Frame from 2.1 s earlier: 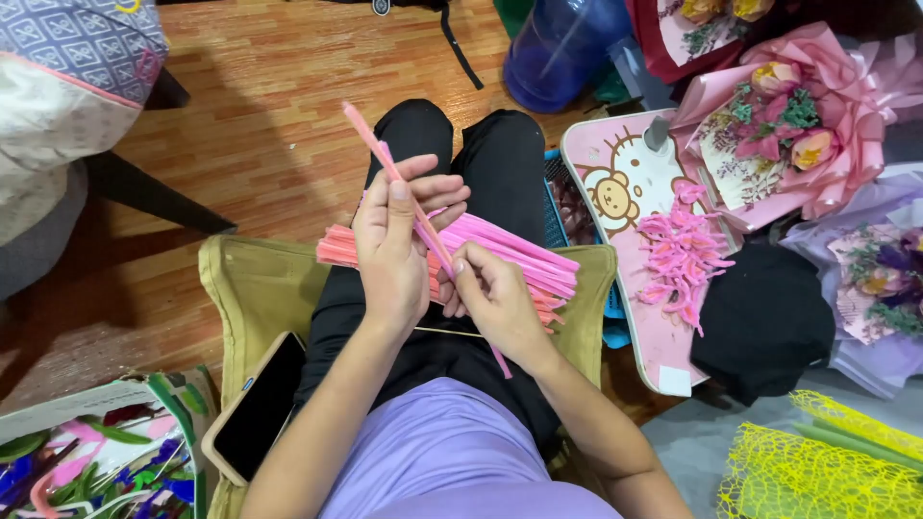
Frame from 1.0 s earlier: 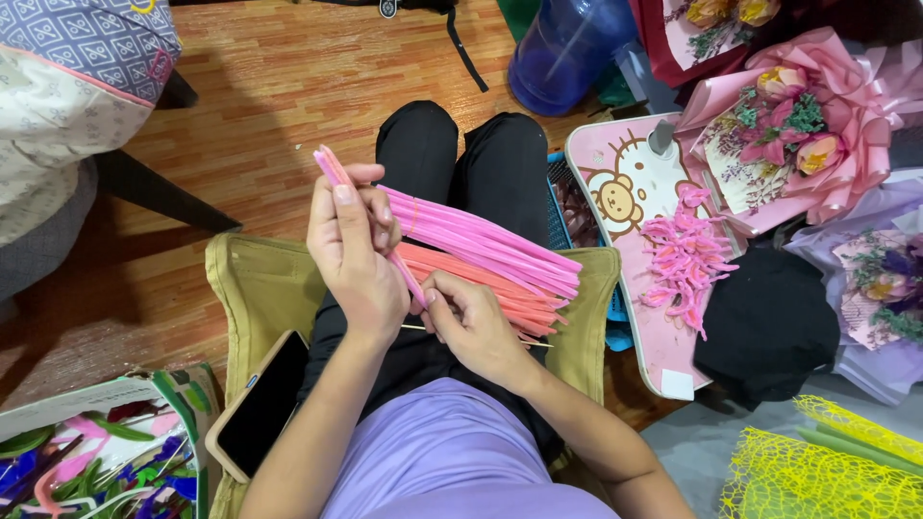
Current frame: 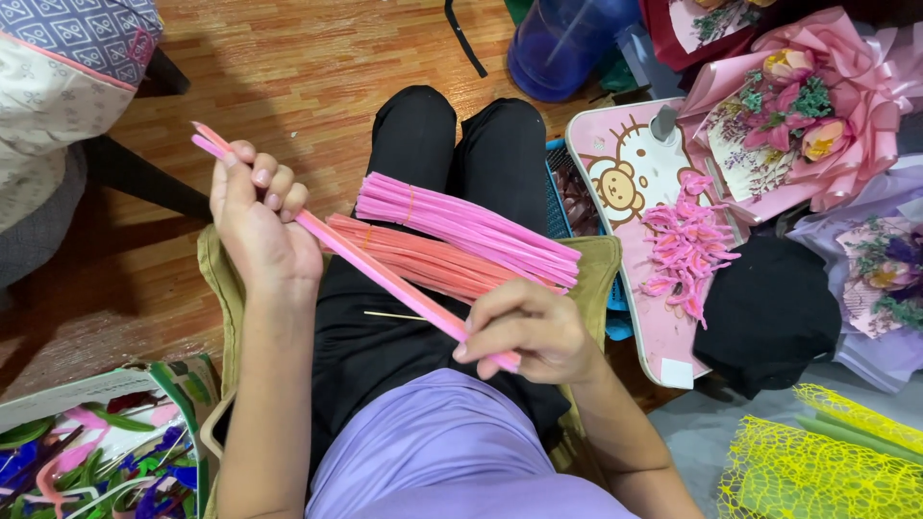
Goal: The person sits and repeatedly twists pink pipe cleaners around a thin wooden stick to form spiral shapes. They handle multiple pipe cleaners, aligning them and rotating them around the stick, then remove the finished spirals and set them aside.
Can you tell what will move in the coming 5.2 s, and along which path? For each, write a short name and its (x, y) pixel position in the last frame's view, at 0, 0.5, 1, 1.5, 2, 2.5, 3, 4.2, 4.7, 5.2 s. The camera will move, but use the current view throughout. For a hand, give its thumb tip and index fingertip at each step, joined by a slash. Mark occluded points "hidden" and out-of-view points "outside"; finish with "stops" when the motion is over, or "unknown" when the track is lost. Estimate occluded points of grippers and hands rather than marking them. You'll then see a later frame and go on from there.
small bunch of pink and coral pipe cleaners: (355, 255) (425, 304) (425, 313) (472, 209) (467, 217) (466, 220) stops
left hand: (228, 151)/(247, 158) (430, 187)/(448, 209) (450, 211)/(485, 188) (476, 228)/(480, 242) (471, 237)/(480, 240) (470, 234)/(477, 243) (462, 232)/(479, 239) (454, 230)/(472, 242) (458, 242)/(476, 246) (460, 236)/(485, 237)
right hand: (477, 375)/(461, 356) (460, 250)/(458, 268) (451, 201)/(443, 200) (458, 217)/(449, 214) (473, 200)/(477, 189) (474, 200)/(468, 203) (467, 208)/(470, 207) (460, 223)/(471, 223) (462, 224)/(477, 225) (464, 221)/(473, 215)

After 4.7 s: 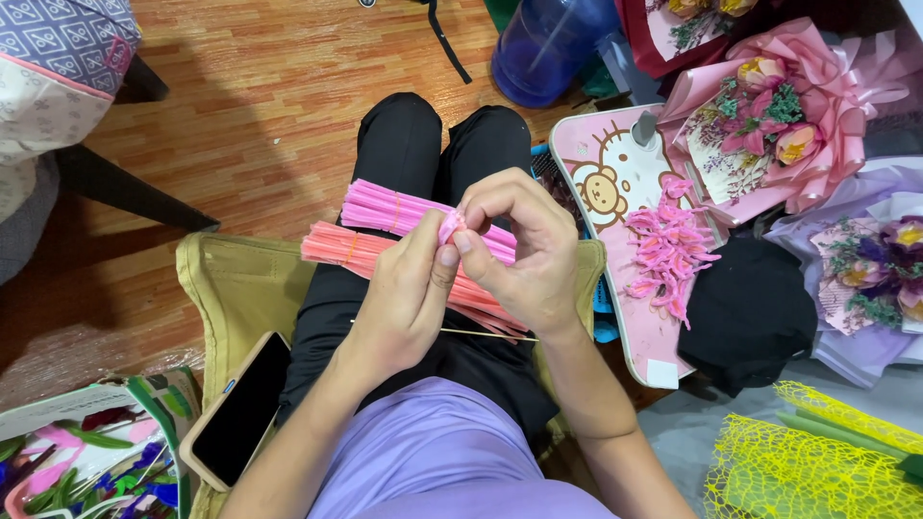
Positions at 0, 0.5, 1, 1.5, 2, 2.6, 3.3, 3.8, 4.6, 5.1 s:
small bunch of pink and coral pipe cleaners: (450, 226) (450, 227) (437, 260) (294, 236) (293, 232) (290, 232) (288, 243) (282, 244) (297, 230) (350, 243)
left hand: (447, 247)/(465, 251) (449, 241)/(474, 241) (437, 234)/(463, 259) (214, 201)/(265, 198) (221, 188)/(260, 201) (216, 199)/(258, 211) (213, 205)/(248, 229) (204, 206)/(239, 224) (240, 164)/(281, 181) (331, 178)/(356, 207)
right hand: (452, 229)/(466, 230) (453, 226)/(462, 220) (444, 229)/(435, 207) (381, 294)/(369, 274) (376, 288)/(377, 284) (380, 287)/(378, 282) (384, 301)/(385, 298) (377, 294)/(376, 290) (379, 315)/(377, 267) (364, 266)/(351, 268)

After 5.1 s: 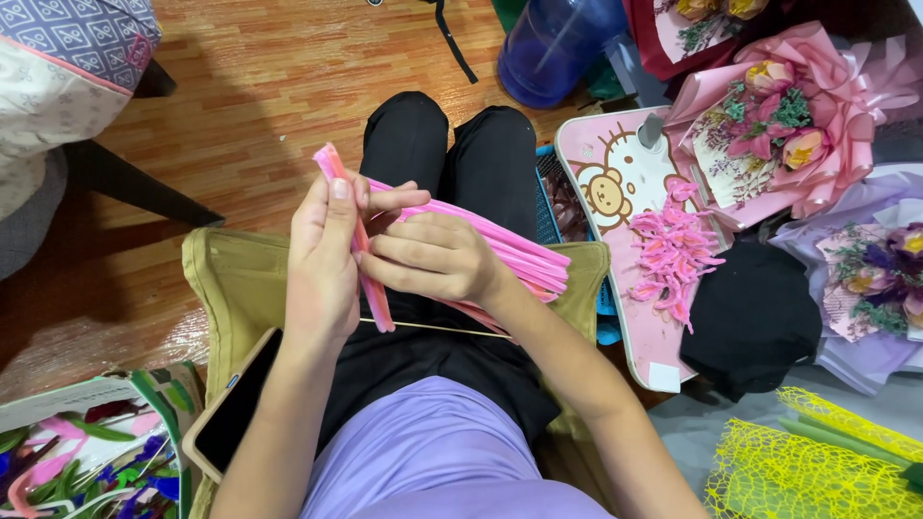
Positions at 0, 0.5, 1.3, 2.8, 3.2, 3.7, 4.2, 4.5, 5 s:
small bunch of pink and coral pipe cleaners: (359, 241) (373, 251) (388, 249) (412, 215) (408, 214) (387, 216) (378, 224) (358, 217) (357, 216)
left hand: (342, 176)/(366, 206) (374, 188)/(403, 209) (380, 194)/(409, 202) (431, 228)/(435, 230) (425, 226)/(437, 224) (363, 203)/(399, 229) (332, 214)/(365, 227) (335, 218)/(364, 234) (339, 212)/(374, 230)
right hand: (373, 264)/(360, 266) (389, 263)/(375, 268) (385, 270)/(380, 267) (415, 233)/(414, 249) (410, 228)/(412, 245) (399, 230)/(406, 230) (396, 241)/(405, 230) (408, 236)/(410, 247) (403, 226)/(408, 237)

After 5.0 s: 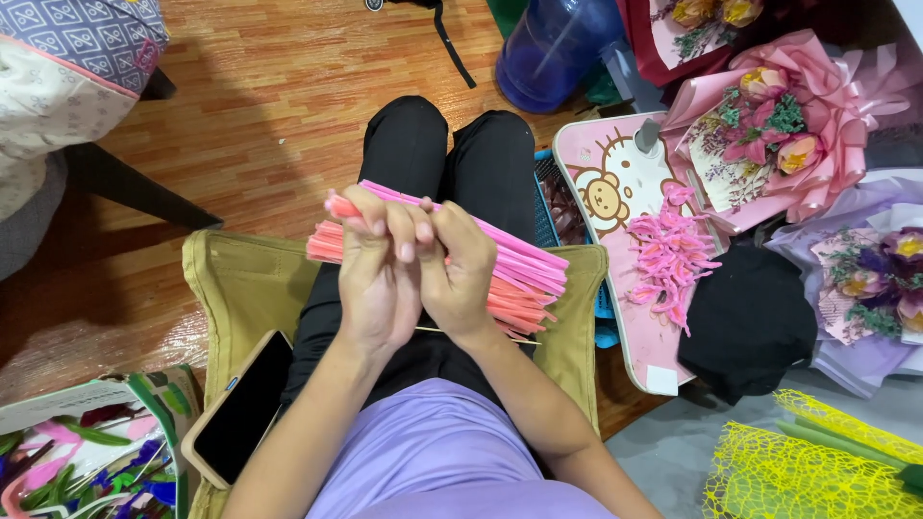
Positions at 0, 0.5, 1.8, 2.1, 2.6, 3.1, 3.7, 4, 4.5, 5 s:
small bunch of pink and coral pipe cleaners: (361, 219) (377, 207) (416, 201) (367, 216) (352, 198) (370, 205) (375, 208) (374, 208) (374, 210) (375, 200)
left hand: (342, 215)/(377, 232) (359, 183)/(377, 195) (418, 199)/(429, 202) (335, 181)/(362, 188) (334, 173)/(354, 177) (360, 189)/(369, 188) (366, 192)/(359, 170) (364, 194)/(354, 172) (363, 197)/(351, 173) (375, 201)/(366, 173)
right hand: (405, 229)/(410, 240) (419, 213)/(422, 212) (438, 201)/(436, 203) (381, 270)/(390, 266) (444, 210)/(440, 199) (465, 224)/(464, 218) (455, 223)/(459, 222) (449, 228)/(455, 228) (452, 227)/(455, 227) (447, 217)/(455, 227)

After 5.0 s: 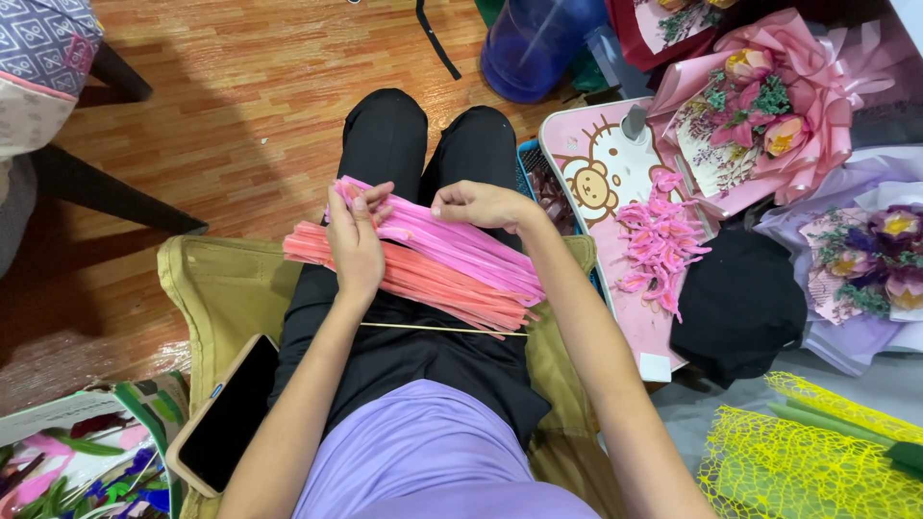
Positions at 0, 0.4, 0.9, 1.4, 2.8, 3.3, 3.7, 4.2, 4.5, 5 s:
small bunch of pink and coral pipe cleaners: (355, 198) (358, 196) (362, 192) (366, 193) (400, 235) (391, 221) (390, 211) (318, 209) (263, 211) (152, 301)
single pink pipe cleaner: (430, 212) (435, 222) (441, 222) (444, 219) (409, 250) (404, 243) (404, 234) (376, 220) (334, 211) (245, 223)
left hand: (354, 199)/(344, 171) (363, 198)/(363, 179) (368, 196)/(368, 177) (372, 197)/(369, 177) (396, 205)/(405, 206) (369, 203)/(395, 188) (425, 209)/(423, 197) (334, 194)/(343, 198) (272, 189)/(287, 185) (211, 308)/(137, 256)
right hand: (430, 212)/(438, 222) (436, 230)/(440, 230) (448, 221)/(448, 225) (457, 222)/(459, 224) (430, 234)/(413, 237) (402, 238)/(413, 225) (398, 274)/(402, 215) (483, 125)/(471, 77) (496, 179)/(490, 171) (368, 290)/(377, 282)

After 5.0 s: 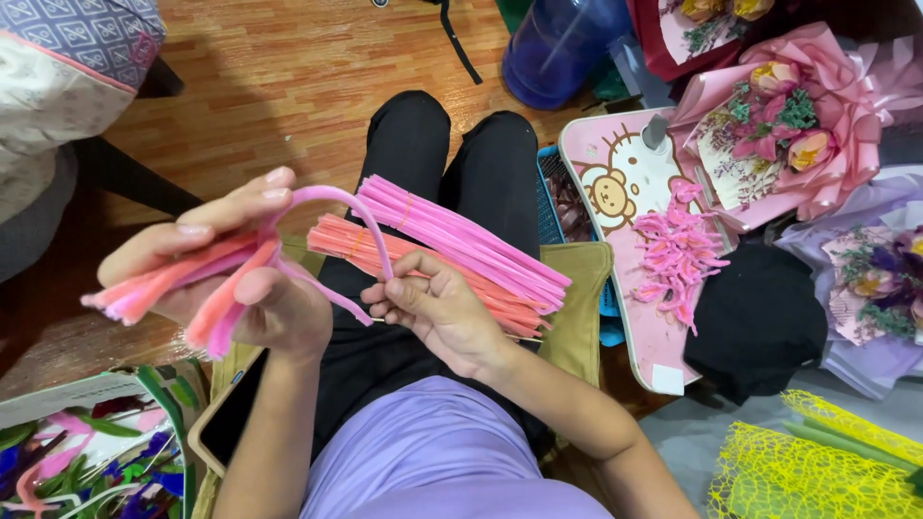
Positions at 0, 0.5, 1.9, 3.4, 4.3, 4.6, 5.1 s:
small bunch of pink and coral pipe cleaners: (202, 285) (212, 295) (200, 188) (189, 198) (169, 188) (283, 132) (346, 117)
single pink pipe cleaner: (281, 216) (287, 224) (295, 253) (285, 238) (277, 243) (331, 205) (391, 177)
left hand: (257, 294)/(188, 242) (285, 304)/(212, 250) (168, 161)/(233, 180) (147, 170)/(203, 163) (120, 159)/(193, 192) (274, 93)/(283, 120) (360, 121)/(381, 119)
right hand: (391, 288)/(399, 280) (371, 296)/(374, 295) (421, 280)/(434, 289) (410, 299)/(408, 309) (407, 308)/(416, 318) (390, 308)/(394, 327) (436, 253)/(439, 280)

